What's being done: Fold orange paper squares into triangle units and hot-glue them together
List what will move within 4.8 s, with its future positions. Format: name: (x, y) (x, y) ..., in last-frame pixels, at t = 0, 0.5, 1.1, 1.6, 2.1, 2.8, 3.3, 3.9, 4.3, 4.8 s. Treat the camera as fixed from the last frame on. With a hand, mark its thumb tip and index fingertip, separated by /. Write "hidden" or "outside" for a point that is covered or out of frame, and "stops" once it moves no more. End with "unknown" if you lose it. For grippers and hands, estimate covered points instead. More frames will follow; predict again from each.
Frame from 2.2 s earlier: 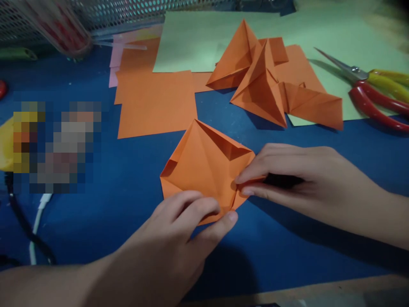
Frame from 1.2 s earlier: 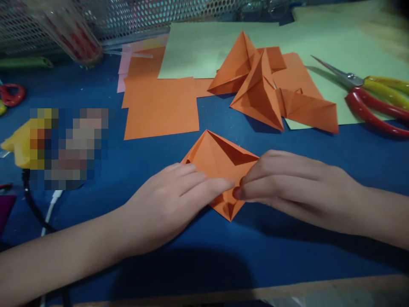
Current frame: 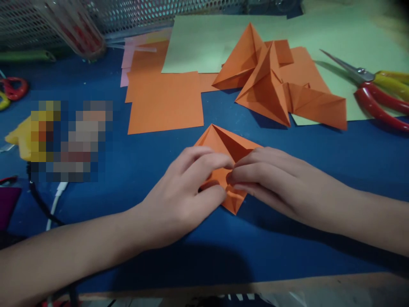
left hand: (216, 174)/(227, 182) (208, 230)/(224, 206) (208, 233)/(222, 205) (218, 232)/(228, 202) (219, 228)/(224, 197) (221, 228)/(221, 199) (223, 229)/(221, 196) (222, 234)/(227, 201) (222, 234)/(229, 196) (223, 234)/(227, 193)
right hand: (240, 183)/(230, 187) (250, 178)/(241, 178) (255, 189)/(240, 185) (260, 187)/(239, 181) (259, 198)/(241, 195) (263, 229)/(235, 207) (265, 228)/(237, 207) (271, 228)/(236, 212) (272, 227)/(233, 211) (264, 218)/(234, 212)

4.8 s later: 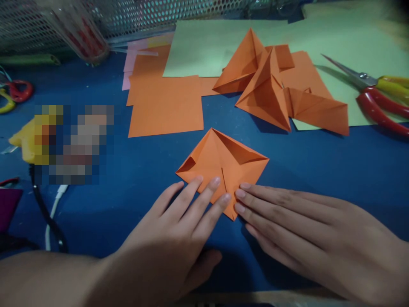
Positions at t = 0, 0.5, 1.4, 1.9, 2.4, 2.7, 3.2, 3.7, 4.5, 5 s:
left hand: (221, 240)/(226, 198) (214, 239)/(225, 195) (222, 252)/(229, 202) (223, 248)/(223, 192) (221, 248)/(224, 192) (220, 246)/(226, 192) (220, 262)/(226, 186) (214, 277)/(226, 186) (213, 275)/(228, 186) (210, 271)/(234, 193)
right hand: (263, 225)/(233, 218) (254, 214)/(240, 211) (256, 209)/(227, 196) (257, 211)/(225, 196) (259, 213)/(226, 197) (258, 210)/(226, 195) (260, 213)/(226, 197) (260, 232)/(224, 211) (254, 236)/(221, 211) (256, 230)/(227, 218)

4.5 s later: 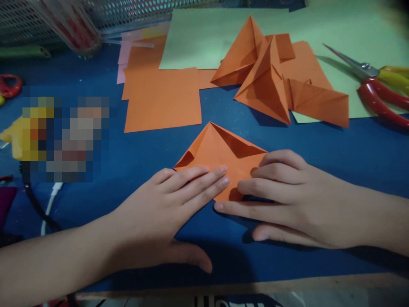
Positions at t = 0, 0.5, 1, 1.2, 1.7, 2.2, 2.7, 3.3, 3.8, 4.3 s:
left hand: (212, 268)/(226, 180) (208, 264)/(232, 188) (209, 268)/(228, 185) (210, 267)/(228, 184) (215, 269)/(231, 184) (205, 254)/(220, 200) (203, 254)/(224, 200) (199, 222)/(194, 187) (179, 191)/(164, 178) (221, 234)/(231, 202)
right hand: (252, 230)/(219, 205) (253, 223)/(225, 212) (255, 227)/(227, 214) (259, 224)/(230, 215) (263, 221)/(236, 211) (260, 217)/(235, 209) (260, 219)/(231, 212) (258, 213)/(232, 214) (259, 219)/(234, 217) (270, 217)/(237, 213)

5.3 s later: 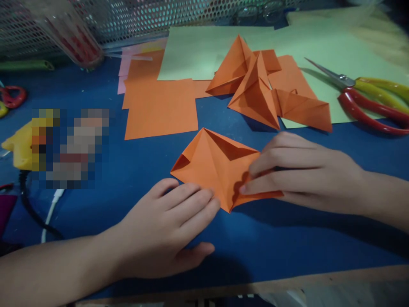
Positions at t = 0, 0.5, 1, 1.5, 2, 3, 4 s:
partly folded orange paper square: (219, 171) (216, 170) (216, 166) (210, 160) (207, 159) stops
left hand: (213, 235)/(216, 205) (211, 235)/(225, 214) (214, 230)/(221, 208) (212, 235)/(218, 205) (213, 235)/(227, 217) stops
right hand: (256, 183)/(239, 189) (252, 196)/(246, 191) (258, 177)/(249, 189) (237, 174)/(244, 179) (234, 171)/(248, 173) (235, 160)/(254, 163) (245, 163)/(241, 173)

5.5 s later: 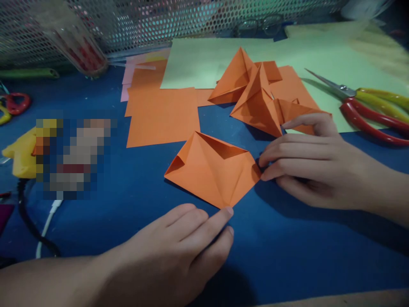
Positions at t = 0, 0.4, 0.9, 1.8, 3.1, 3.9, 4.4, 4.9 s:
partly folded orange paper square: (212, 170) (211, 169) (217, 169) (220, 169) (221, 170) (217, 171) stops
left hand: (213, 256)/(231, 233) (212, 250)/(230, 233) (204, 247)/(231, 233) (215, 246)/(237, 233) (211, 251)/(236, 233) (208, 248)/(235, 230) (211, 247)/(230, 213) (212, 247)/(230, 221)
right hand: (274, 169)/(270, 184) (258, 181)/(238, 182) (267, 181)/(242, 192) (270, 201)/(252, 199) unknown

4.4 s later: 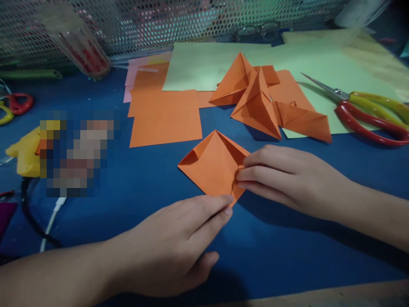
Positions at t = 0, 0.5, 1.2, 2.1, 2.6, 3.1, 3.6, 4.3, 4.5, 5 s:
partly folded orange paper square: (218, 168) (218, 167) (220, 170) (221, 171) (215, 184) (203, 178) (207, 194) (210, 197) (210, 197) (210, 212)
left hand: (213, 243)/(232, 210) (214, 242)/(231, 217) (201, 213)/(223, 197) (170, 166)/(196, 149) (182, 167)/(188, 168) (199, 196)/(190, 205) (203, 224)/(242, 235) (207, 212)/(210, 163) (208, 212)/(211, 165) (209, 230)/(209, 177)
right hand: (246, 181)/(241, 181) (260, 180)/(245, 183) (258, 179)/(250, 177) (246, 210)/(227, 190) (247, 218)/(243, 206) (252, 202)/(232, 185) (234, 218)/(211, 188) (225, 224)/(217, 187) (223, 231)/(213, 184) (227, 241)/(214, 194)

